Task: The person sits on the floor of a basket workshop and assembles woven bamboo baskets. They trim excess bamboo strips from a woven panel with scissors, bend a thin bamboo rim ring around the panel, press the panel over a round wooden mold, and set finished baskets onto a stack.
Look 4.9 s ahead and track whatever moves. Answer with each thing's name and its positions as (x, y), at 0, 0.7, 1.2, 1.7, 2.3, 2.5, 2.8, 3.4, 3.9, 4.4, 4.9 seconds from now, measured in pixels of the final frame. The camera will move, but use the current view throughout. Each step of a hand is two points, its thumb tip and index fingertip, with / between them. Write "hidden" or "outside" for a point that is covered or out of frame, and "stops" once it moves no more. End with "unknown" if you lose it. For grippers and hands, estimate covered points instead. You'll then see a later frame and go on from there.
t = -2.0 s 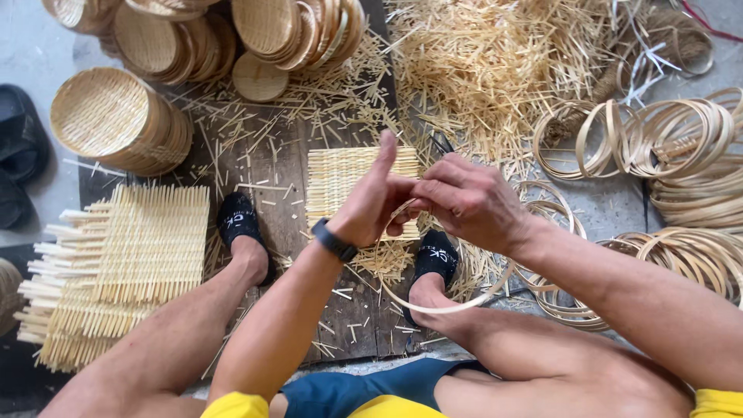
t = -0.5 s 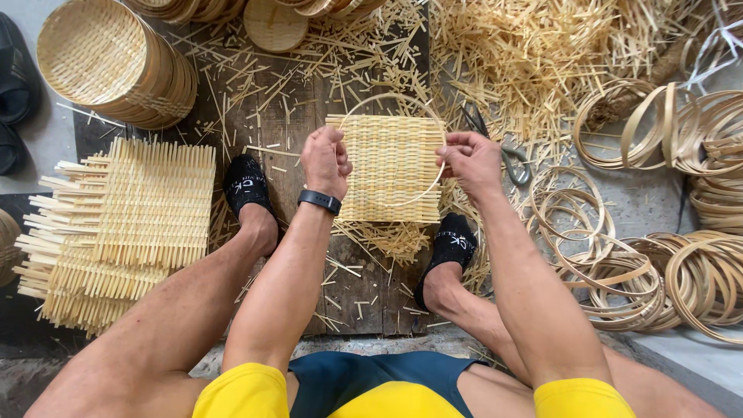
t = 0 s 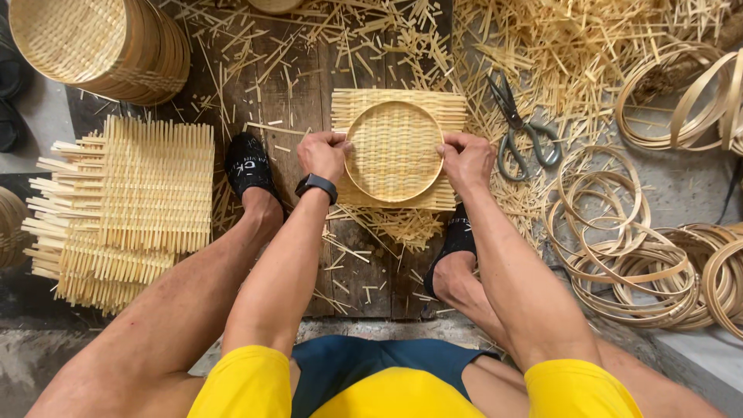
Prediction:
woven bamboo panel: (397, 149) (397, 149) (397, 149) (399, 135) (401, 141) (401, 139) (397, 144) (395, 151) (440, 143) (444, 138) (450, 167)
round wooden mold: hidden hidden hidden hidden hidden hidden hidden hidden (414, 122) (393, 149) (400, 155)
large metal scissors: (518, 128) (518, 128) (518, 128) (518, 128) (518, 128) (518, 128) (518, 128) (518, 128) (518, 128) (515, 135) (503, 170)
left hand: (346, 143)/(341, 136) (347, 146)/(343, 143) (350, 149)/(345, 146) (394, 114)/(391, 100) (399, 115)/(400, 106) (400, 110)/(399, 108) (399, 108)/(398, 109) (396, 103)/(387, 113) (412, 157)/(409, 148) (418, 168)/(385, 119) (415, 180)/(424, 124)
right hand: (442, 146)/(444, 136) (441, 145)/(445, 138) (444, 145)/(449, 136) (383, 210)/(381, 136) (383, 206)/(379, 155) (377, 198)/(375, 147) (397, 145)/(399, 113) (423, 102)/(417, 117) (582, 161)/(582, 163) (506, 173)/(529, 154) (479, 183)/(498, 180)

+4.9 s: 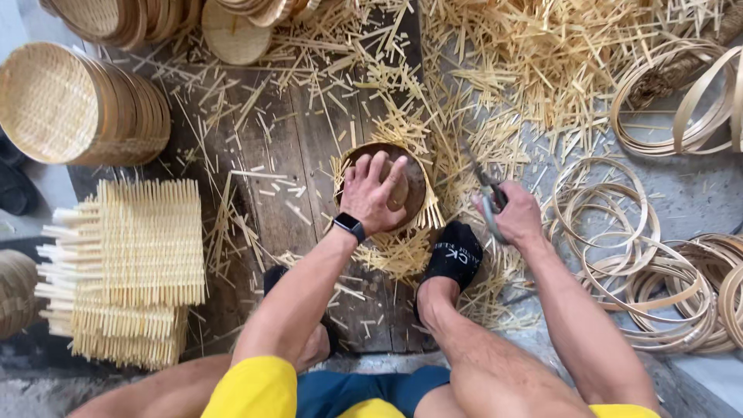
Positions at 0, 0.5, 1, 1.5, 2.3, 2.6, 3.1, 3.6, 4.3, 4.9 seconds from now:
woven bamboo panel: (426, 206) (427, 205) (407, 234) (340, 209) (354, 157) (354, 154) (340, 164) (362, 144) hidden hidden
round wooden mold: (384, 186) (384, 187) (383, 190) (382, 188) (380, 190) (379, 193) (381, 196) (379, 193) (380, 198) (377, 203)
large metal scissors: (490, 195) (455, 172) (453, 169) (453, 170) (450, 167) (453, 164) (451, 169) (450, 167) (440, 169) (439, 175)
left hand: (403, 209)/(404, 154) (409, 199)/(375, 154) (400, 215)/(394, 160) (409, 205)/(372, 154) (381, 229)/(404, 176) (393, 225)/(393, 167) (388, 231)/(407, 182) (403, 221)/(393, 167) (384, 230)/(402, 180) (377, 230)/(404, 189)
right hand: (472, 204)/(493, 197) (476, 174)/(485, 174) (470, 176)/(487, 169) (459, 183)/(483, 168) (460, 174)/(483, 165) (472, 173)/(489, 174) (475, 175)/(483, 170) (465, 177)/(484, 163) (462, 180)/(471, 170) (456, 187)/(477, 176)

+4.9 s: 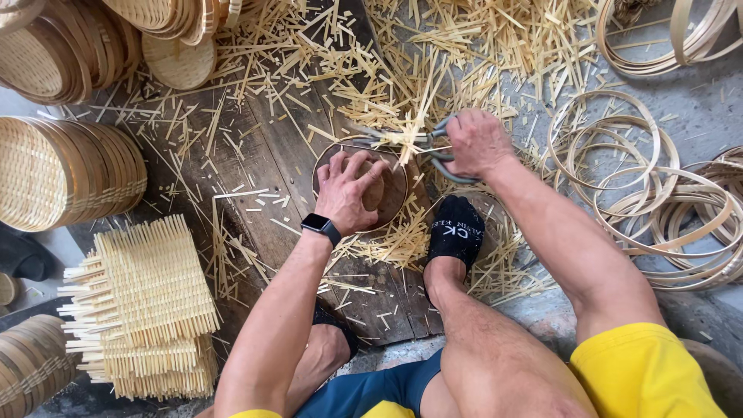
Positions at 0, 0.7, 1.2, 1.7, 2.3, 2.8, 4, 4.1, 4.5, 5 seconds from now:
thin bamboo rim ring: (361, 186) (367, 185) (368, 186) (384, 193) (377, 194) (367, 187) (377, 170) (382, 171) (329, 178) (310, 165)
woven bamboo panel: hidden hidden hidden hidden hidden hidden (371, 157) (375, 158) (329, 178) (306, 161)
round wooden mold: (362, 187) (368, 186) (365, 189) (380, 198) (373, 197) (360, 184) (387, 175) (391, 175) (397, 196) (405, 222)
large metal scissors: (421, 143) (460, 145) (470, 150) stops
left hand: (370, 215)/(386, 166) (394, 210)/(377, 151) (347, 148)/(331, 133) (381, 150)/(370, 143) (334, 190)/(329, 185) (329, 202)/(330, 203) (348, 185)/(351, 165) (355, 185)/(354, 165) (273, 165)/(289, 193) (352, 164)/(324, 145)
right hand: (446, 151)/(465, 134) (465, 180)/(488, 159) (430, 181)/(436, 173) (415, 172)/(421, 171) (415, 187)/(421, 184) (408, 195)/(410, 191) (378, 196)/(412, 153) (384, 197)/(414, 157) (410, 217)/(411, 174) (427, 225)/(409, 189)

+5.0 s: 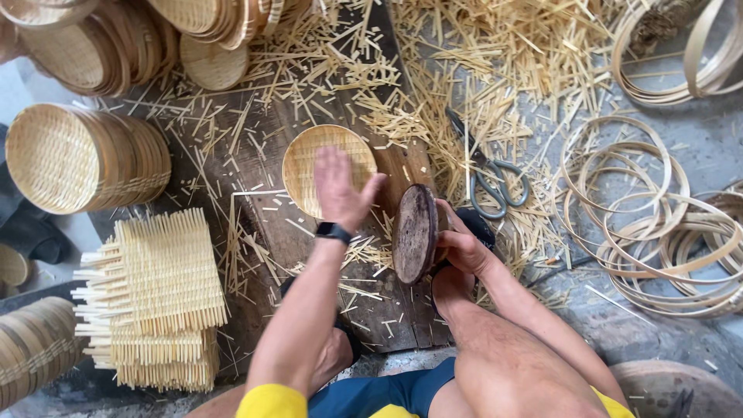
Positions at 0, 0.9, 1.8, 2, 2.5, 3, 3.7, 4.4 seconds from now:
thin bamboo rim ring: (329, 172) outside (60, 161) stops
woven bamboo panel: (325, 168) outside (61, 161) stops
round wooden mold: (417, 233) (411, 214) (379, 216) (375, 209) (365, 198) (364, 199) (366, 201) (368, 208)
large metal scissors: (484, 166) (484, 166) (484, 166) (484, 166) (480, 171) (535, 155) (529, 149) (487, 157)
left hand: (368, 174)/(342, 154) (71, 156)/(81, 157) (283, 182)/(290, 191) (331, 192)/(342, 190) (320, 201)/(321, 199) (322, 199)/(323, 197) (318, 202)/(307, 200) (221, 271)/(189, 273)
right hand: (438, 238)/(423, 202) (460, 205)/(436, 192) (419, 217)/(395, 199) (414, 194)/(405, 180) (501, 196)/(516, 180) (516, 181)/(522, 177) (512, 168)/(519, 176) (454, 197)/(461, 186)

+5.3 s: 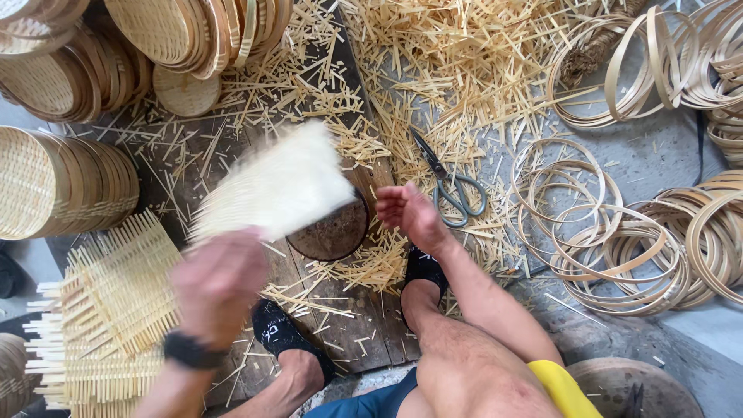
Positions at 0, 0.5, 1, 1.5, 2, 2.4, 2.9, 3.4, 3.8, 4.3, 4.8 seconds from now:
woven bamboo panel with long strips: (279, 186) (331, 203) (326, 207) (325, 208) (328, 214) stops
thin bamboo rim ring: hidden hidden hidden hidden hidden (572, 186) (405, 182) (341, 317) (361, 391) (348, 381) (276, 214)
left hand: (248, 256)/(252, 243) (294, 221)/(279, 216) (293, 224)/(259, 208) (334, 259)/(346, 215) (334, 269)/(341, 226) (351, 252)/(338, 208) (297, 228)/(327, 200) (195, 253)/(256, 223) (173, 290)/(259, 257) (81, 190)/(176, 288) (142, 190)/(169, 192)
right hand: (401, 197)/(385, 199) (369, 206)/(371, 194) (367, 209)/(369, 196) (366, 209)/(368, 196) (390, 207)/(400, 198) (533, 200)/(537, 203) (482, 233)/(469, 230) (381, 246)/(371, 220) (276, 310)/(304, 297) (204, 281)/(227, 276) (382, 111)/(368, 161)

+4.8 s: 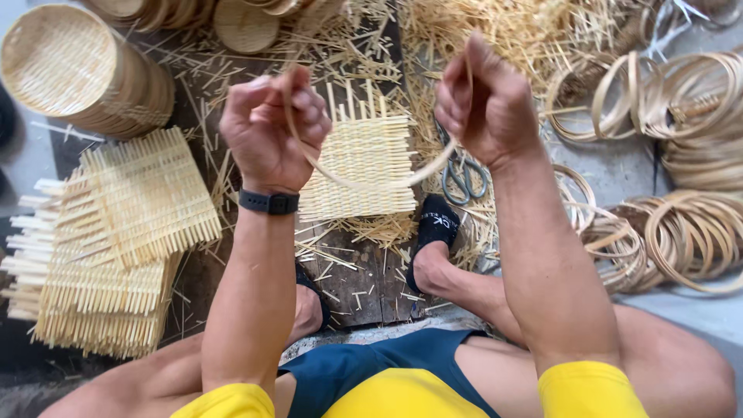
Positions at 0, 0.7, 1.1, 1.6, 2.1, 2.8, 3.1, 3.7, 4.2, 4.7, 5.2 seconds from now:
large metal scissors: (459, 166) (459, 166) (459, 166) (459, 166) (459, 166) (459, 166) (459, 166) (459, 166) (459, 166) (451, 165) (472, 203)
woven bamboo panel with long strips: (358, 165) (358, 165) (358, 165) (358, 165) (358, 165) (360, 160) (362, 163) (355, 177) (352, 178) (383, 125) (381, 126)
thin bamboo rim ring: (378, 104) (354, 145) (354, 168) (354, 169) (352, 176) (358, 180) (358, 180) (353, 185) (350, 182) (356, 163) (351, 168)
left hand: (267, 66)/(290, 72) (296, 127)/(298, 127) (311, 172)/(308, 163) (303, 171)/(308, 166) (310, 175)/(306, 170) (343, 139)/(344, 130) (343, 136)/(343, 134) (342, 139)/(340, 141) (350, 153)/(335, 140) (357, 211)/(367, 200) (378, 185)/(356, 140)
right hand: (480, 39)/(456, 79) (407, 134)/(408, 130) (394, 159)/(397, 152) (394, 160)/(396, 155) (391, 167)/(396, 163) (339, 214)/(331, 176) (341, 222)/(335, 183) (359, 140)/(358, 145) (391, 122)/(397, 134) (461, 194)/(475, 175) (463, 225)/(473, 215)

